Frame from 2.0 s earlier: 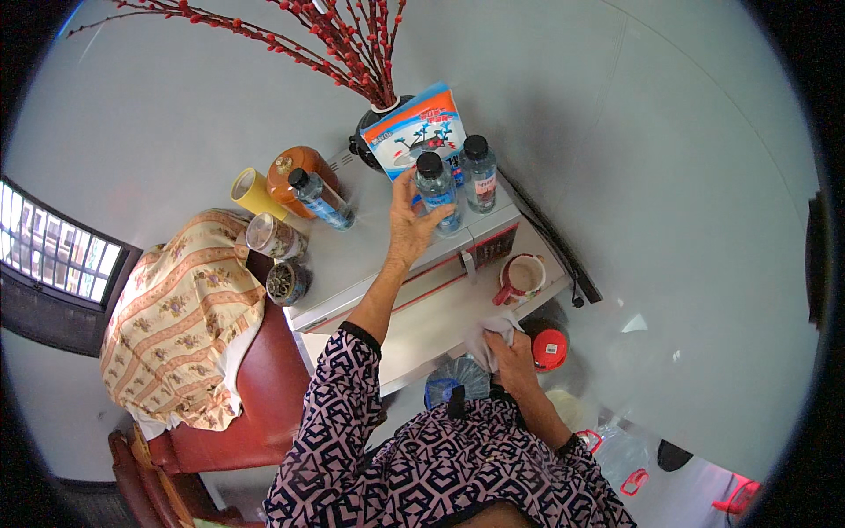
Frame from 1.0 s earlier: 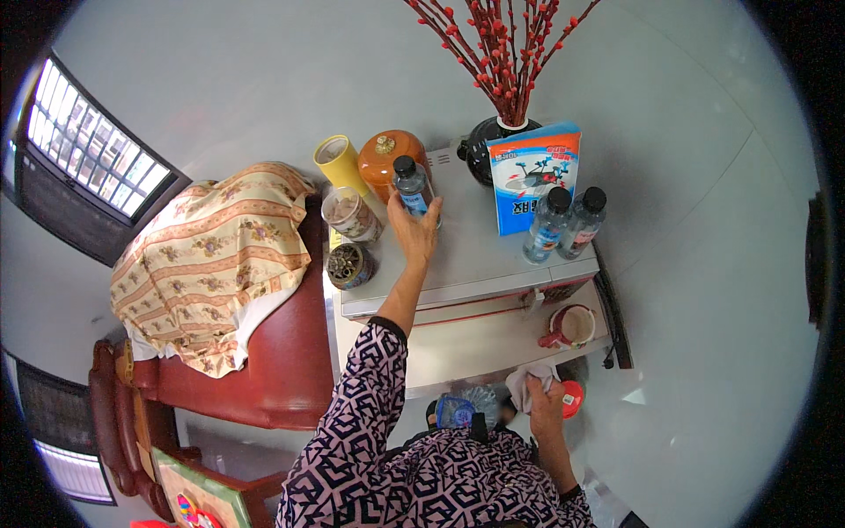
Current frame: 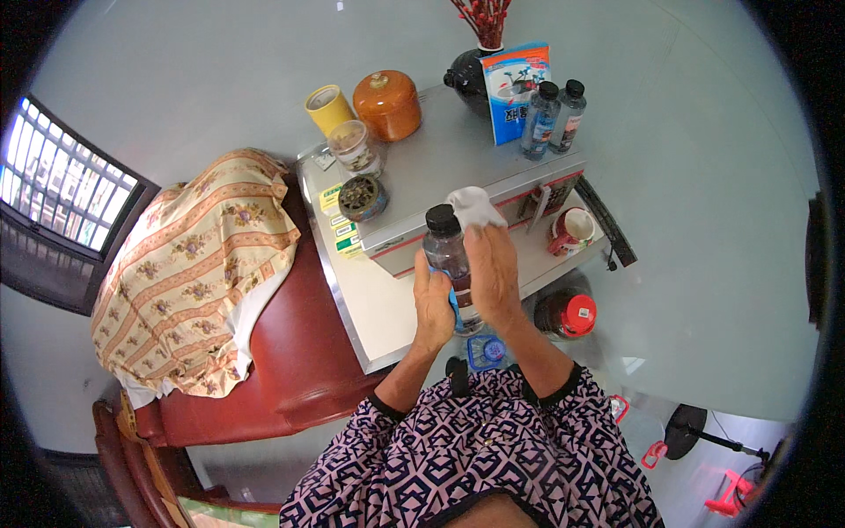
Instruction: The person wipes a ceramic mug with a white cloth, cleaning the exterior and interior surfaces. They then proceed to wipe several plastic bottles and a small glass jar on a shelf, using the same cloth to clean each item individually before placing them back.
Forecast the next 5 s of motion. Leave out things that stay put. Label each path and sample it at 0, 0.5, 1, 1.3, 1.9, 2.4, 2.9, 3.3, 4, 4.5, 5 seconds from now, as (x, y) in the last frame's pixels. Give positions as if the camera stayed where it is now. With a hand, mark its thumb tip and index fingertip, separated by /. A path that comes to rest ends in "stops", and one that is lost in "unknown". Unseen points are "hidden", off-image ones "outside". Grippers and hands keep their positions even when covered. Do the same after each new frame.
clear plastic bottle with blue label and black cap: (453, 268) (424, 301) (442, 301) (406, 276) (400, 310) (402, 280) (439, 332) (451, 339) (442, 338) (452, 333) (433, 314)
white cloth: (475, 207) (447, 291) (474, 244) (427, 325) (387, 262) (419, 333) (478, 284) (518, 308) (471, 319) (470, 280) (438, 289)
left hand: (439, 270)/(438, 238) (410, 288)/(420, 264) (416, 281)/(431, 255) (373, 268)/(416, 247) (373, 279)/(406, 255) (371, 272)/(415, 260) (462, 344)/(444, 289) (469, 366)/(452, 302) (463, 343)/(443, 297) (461, 336)/(444, 301) (464, 323)/(438, 276)
right hand: (465, 233)/(458, 216) (441, 304)/(444, 272) (468, 280)/(462, 244) (433, 357)/(425, 324) (410, 282)/(385, 248) (436, 350)/(422, 325) (479, 285)/(468, 262) (527, 298)/(503, 275) (489, 330)/(474, 319) (481, 284)/(494, 287) (452, 323)/(439, 299)

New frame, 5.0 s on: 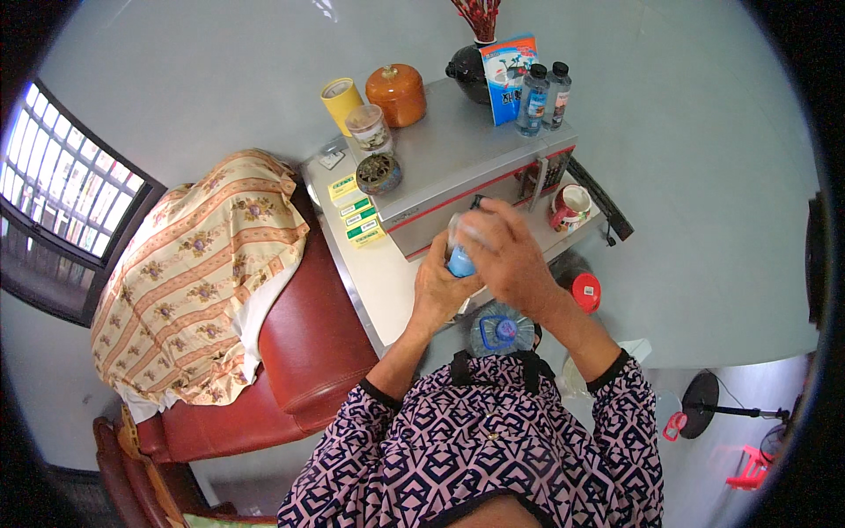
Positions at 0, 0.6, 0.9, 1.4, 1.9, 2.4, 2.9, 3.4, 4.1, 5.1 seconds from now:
clear plastic bottle with blue label and black cap: (461, 253) (463, 253) (426, 237) (446, 264) (427, 240) (405, 232) (389, 227) (418, 229) (449, 248) (452, 248)
white cloth: (463, 231) (485, 213) (460, 254) (459, 224) (447, 215) (465, 251) (462, 280) (444, 251) (461, 263) (455, 267)
left hand: (485, 272)/(458, 231) (469, 252)/(459, 223) (412, 224)/(422, 208) (431, 255)/(445, 238) (416, 232)/(425, 221) (412, 216)/(387, 208) (381, 215)/(374, 209) (400, 237)/(426, 220) (416, 250)/(455, 246) (428, 253)/(456, 242)
right hand: (478, 264)/(465, 239) (492, 215)/(477, 201) (468, 273)/(465, 241) (464, 250)/(470, 215) (447, 239)/(449, 216) (454, 270)/(461, 242) (468, 293)/(465, 281) (460, 254)/(450, 227) (458, 291)/(453, 274) (461, 288)/(456, 271)

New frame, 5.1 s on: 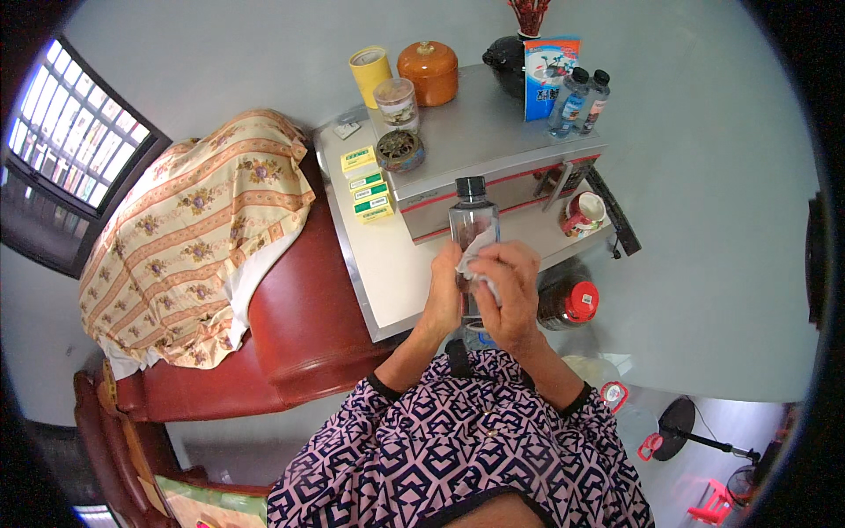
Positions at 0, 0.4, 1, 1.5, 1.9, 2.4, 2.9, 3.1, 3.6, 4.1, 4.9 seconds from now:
clear plastic bottle with blue label and black cap: (473, 238) (477, 263) (484, 299) (494, 281) (494, 257) (470, 225) (464, 240) (472, 251) (437, 276) (410, 261) (439, 249)
white cloth: (478, 259) (516, 237) (533, 256) (548, 260) (524, 207) (497, 147) (456, 192) (494, 217) (462, 261) (449, 248) (423, 189)
left hand: (449, 240)/(477, 232) (494, 286)/(487, 246) (435, 292)/(507, 313) (493, 307)/(509, 267) (515, 276)/(489, 228) (497, 259)/(459, 227) (495, 246)/(454, 228) (507, 252)/(468, 229) (407, 278)/(411, 246) (367, 272)/(389, 236) (408, 244)/(424, 227)
right hand: (480, 282)/(479, 263) (504, 223)/(507, 202) (531, 247)/(492, 212) (536, 233)/(504, 204) (513, 229)/(497, 205) (492, 134)/(492, 128) (478, 219)/(456, 187) (499, 230)/(486, 201) (482, 278)/(459, 260) (457, 253)/(433, 237) (428, 199)/(412, 176)

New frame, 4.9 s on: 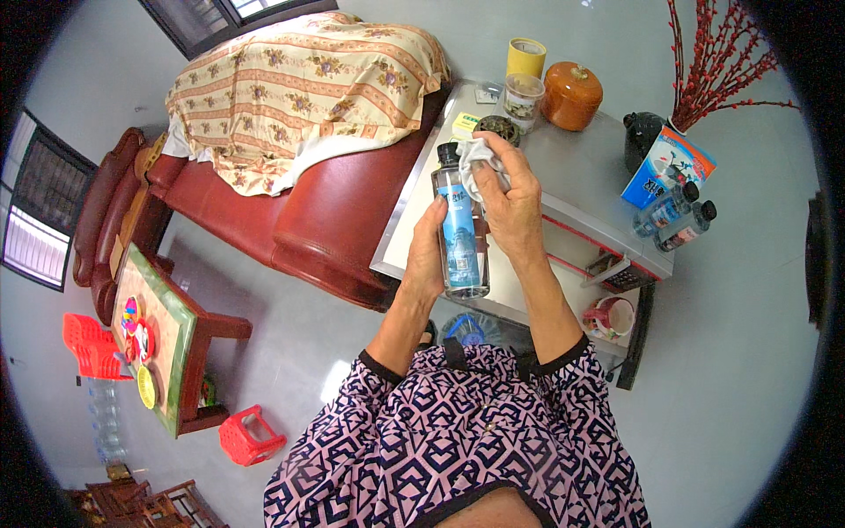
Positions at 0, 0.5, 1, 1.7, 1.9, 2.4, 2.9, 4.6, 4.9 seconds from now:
clear plastic bottle with blue label and black cap: (461, 224) (426, 214) (414, 200) (429, 212) (445, 220) (449, 224) (453, 228) (463, 234) (474, 241)
white cloth: (481, 164) (482, 262) (485, 234) (481, 259) (497, 244) (486, 248) (475, 258) (467, 282) (483, 211)
left hand: (438, 198)/(465, 200) (392, 186)/(435, 181) (386, 181)/(403, 176) (401, 189)/(436, 179) (406, 193)/(451, 177) (418, 196)/(464, 183) (421, 202)/(472, 204) (438, 205)/(472, 213) (449, 212)/(473, 195)
right hand: (478, 174)/(479, 147) (483, 261)/(481, 247) (483, 240)/(483, 230) (486, 270)/(485, 238) (493, 256)/(495, 230) (488, 259)/(484, 223) (485, 275)/(472, 243) (477, 298)/(464, 271) (489, 224)/(482, 191)

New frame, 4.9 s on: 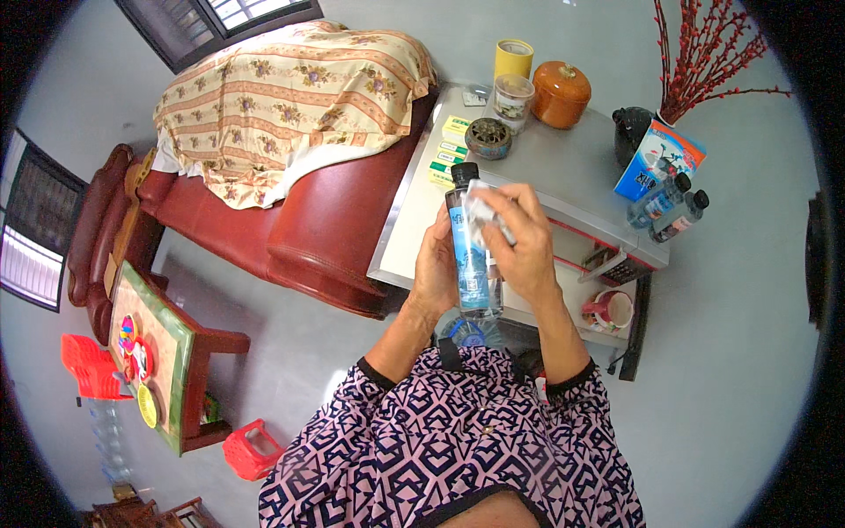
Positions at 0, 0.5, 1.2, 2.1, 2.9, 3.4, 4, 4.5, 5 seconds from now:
clear plastic bottle with blue label and black cap: (473, 244) (474, 241) (471, 247) (469, 240) (461, 238) (460, 243) (459, 249) (453, 238) (445, 236)
white cloth: (482, 214) (465, 290) (467, 229) (483, 210) (477, 236) (467, 280) (479, 189) (465, 267) (473, 212)
left hand: (446, 216)/(470, 198) (457, 222)/(462, 197) (454, 216)/(457, 191) (445, 207)/(445, 189) (426, 205)/(455, 199) (433, 213)/(464, 214) (438, 214)/(464, 212) (425, 210)/(462, 205) (419, 205)/(452, 199)
right hand: (488, 226)/(480, 193) (480, 309)/(462, 291) (477, 247)/(466, 221) (486, 225)/(479, 192) (481, 249)/(471, 218) (481, 297)/(464, 266) (480, 196)/(474, 187) (476, 280)/(467, 247) (474, 219)/(470, 216)

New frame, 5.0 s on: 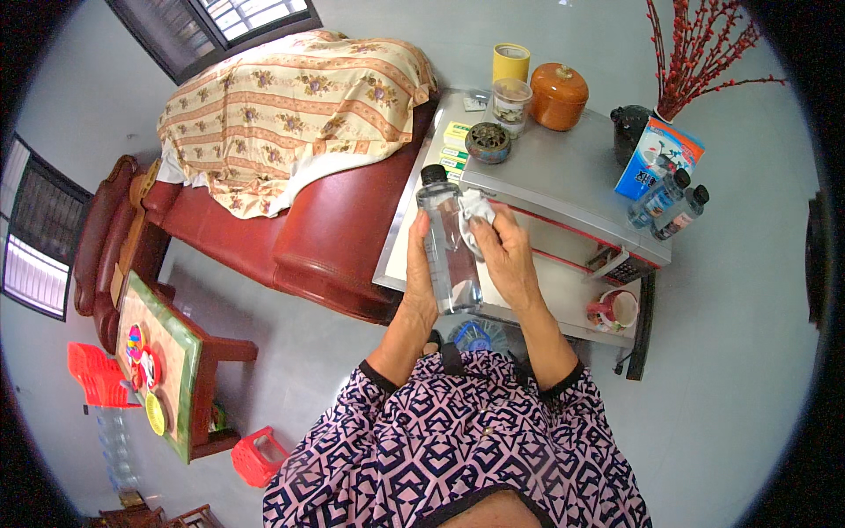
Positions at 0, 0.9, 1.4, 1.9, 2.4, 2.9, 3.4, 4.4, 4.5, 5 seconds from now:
clear plastic bottle with blue label and black cap: (448, 243) (441, 244) (473, 248) (476, 238) (488, 241) (506, 278) (513, 304) (481, 236) stops
white cloth: (475, 218) (471, 224) (512, 221) (516, 228) (536, 220) (524, 224) (496, 274) (522, 231) (502, 234) (515, 221)
left hand: (420, 212)/(454, 206) (410, 216)/(443, 198) (471, 258)/(475, 213) (491, 252)/(475, 203) (508, 260)/(485, 201) (503, 310)/(514, 249) (509, 328)/(515, 289) (502, 255)/(476, 211) (500, 254)/(470, 209) (498, 249)/(471, 206)
right hand: (476, 224)/(473, 222) (469, 240)/(468, 210) (508, 227)/(509, 203) (509, 239)/(516, 205) (529, 223)/(525, 207) (526, 238)/(510, 222) (510, 297)/(488, 281) (513, 242)/(523, 213) (502, 247)/(508, 213) (509, 237)/(515, 210)

